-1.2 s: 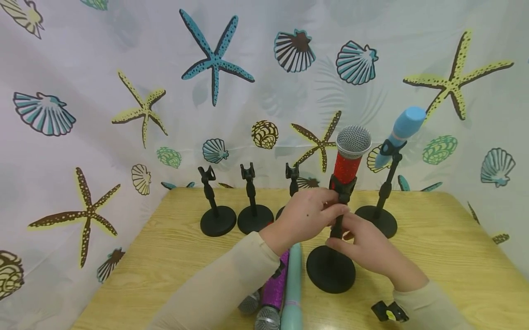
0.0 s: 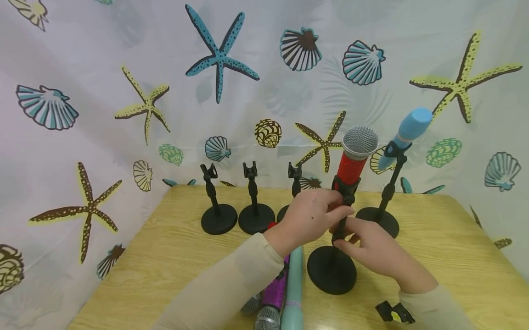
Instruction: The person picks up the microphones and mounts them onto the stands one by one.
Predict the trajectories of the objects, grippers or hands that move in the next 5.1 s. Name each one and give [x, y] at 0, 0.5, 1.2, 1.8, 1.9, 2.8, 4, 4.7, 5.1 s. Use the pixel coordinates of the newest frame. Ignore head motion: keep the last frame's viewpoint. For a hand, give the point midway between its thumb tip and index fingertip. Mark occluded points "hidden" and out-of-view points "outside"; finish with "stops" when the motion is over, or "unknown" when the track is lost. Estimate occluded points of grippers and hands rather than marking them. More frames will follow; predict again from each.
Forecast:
red glitter microphone: [351, 167] [352, 168] [349, 168] [351, 168] [353, 163] [354, 139] stops
black microphone stand: [338, 236] [339, 234] [337, 237] [340, 236] [341, 230] [343, 199] [344, 194] stops
black microphone stand: [296, 191] [296, 191] [296, 191] [296, 191] [296, 191] [296, 191] [296, 191] [293, 199] [294, 201]
left hand: [344, 210] [346, 211] [332, 229] [330, 284] [331, 280] [327, 236] [289, 195] [298, 185] [300, 189]
right hand: [333, 235] [332, 237] [335, 249] [335, 269] [334, 266] [337, 232] [303, 270] [292, 283] [293, 276]

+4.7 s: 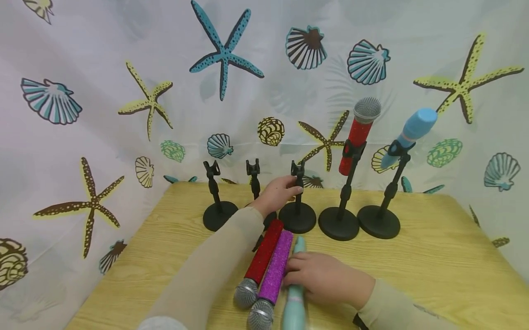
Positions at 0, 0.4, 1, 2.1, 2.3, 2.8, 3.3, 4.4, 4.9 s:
mint green microphone: [295, 289] [296, 284] [329, 200] [315, 177] [315, 175] [312, 182] [313, 184] stops
black microphone stand: [298, 196] [300, 199] [303, 211] [310, 227] stops
left hand: [300, 183] [302, 187] [305, 199] [312, 220] [311, 221] [311, 223] [311, 224] [316, 222] [315, 223]
right hand: [293, 279] [295, 273] [323, 199] [307, 181] [306, 182] [301, 186] [312, 188] [313, 253] [312, 253]

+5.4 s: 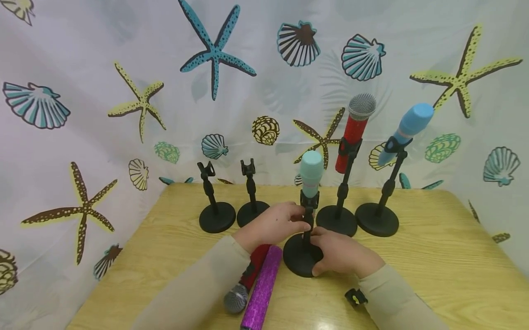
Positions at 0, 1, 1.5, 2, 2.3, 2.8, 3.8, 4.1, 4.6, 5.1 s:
mint green microphone: [310, 183] [314, 186] [313, 186] [310, 173] [309, 157] stops
left hand: [308, 219] [309, 223] [306, 221] [310, 210] [310, 199] [310, 198] [310, 198] [308, 198] [307, 197] [305, 202]
right hand: [310, 253] [307, 254] [306, 246] [303, 222] [302, 217] [301, 220] [297, 219] [300, 221] [300, 219] [304, 222]

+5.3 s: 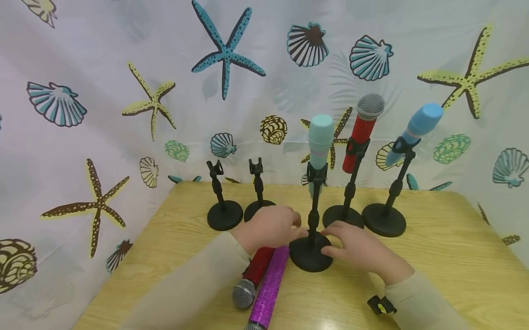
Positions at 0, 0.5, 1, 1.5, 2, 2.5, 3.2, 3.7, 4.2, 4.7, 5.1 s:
mint green microphone: [318, 150] [317, 149] [311, 137] [307, 132] stops
black microphone stand: [313, 218] [311, 215] [305, 199] [303, 192] stops
purple glitter microphone: [268, 287] [268, 287] [268, 287] [268, 287] [268, 287] [268, 288] [235, 283] [232, 278] [243, 281] [259, 281] [258, 281]
red glitter microphone: [260, 263] [260, 263] [260, 263] [260, 263] [260, 263] [258, 262] [224, 263] [221, 254] stops
left hand: [304, 228] [302, 259] [298, 241] [297, 230] [293, 213] [259, 181] [264, 181] [265, 182] [265, 186] stops
right hand: [320, 238] [315, 253] [310, 235] [306, 225] [301, 231] [272, 259] [236, 260] [235, 261] [244, 269] [259, 271] [257, 271]

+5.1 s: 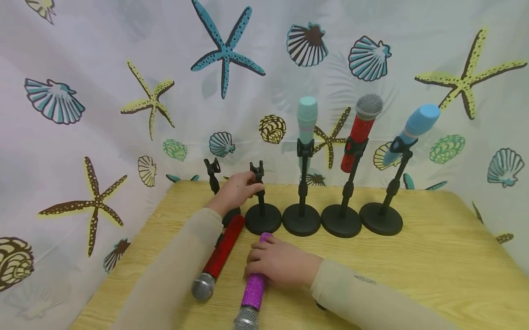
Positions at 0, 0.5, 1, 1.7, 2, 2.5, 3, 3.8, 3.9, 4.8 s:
purple glitter microphone: [256, 280] [262, 278] [278, 254] [318, 181] [312, 187] [312, 183] [310, 186] [315, 193] stops
black microphone stand: [261, 197] [261, 197] [265, 211] [304, 238] [309, 241] stops
left hand: [264, 186] [263, 187] [267, 202] [305, 229] [311, 231] stops
right hand: [256, 270] [263, 264] [279, 248] [309, 183] [301, 192] [302, 196] [298, 197] [300, 197] [299, 196] [306, 261]

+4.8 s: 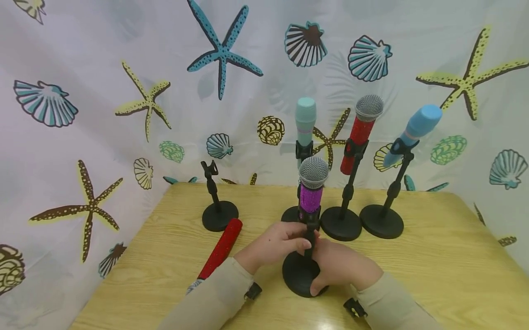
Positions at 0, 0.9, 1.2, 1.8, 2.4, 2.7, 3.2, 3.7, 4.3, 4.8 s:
purple glitter microphone: [311, 196] [314, 196] [317, 196] [315, 196] [317, 198] [316, 197] [304, 190] [308, 172] stops
left hand: [314, 236] [314, 234] [313, 232] [314, 229] [315, 233] [312, 229] [309, 226] [311, 212] stops
right hand: [305, 265] [307, 265] [307, 266] [306, 260] [309, 261] [308, 254] [302, 240] [304, 235] stops

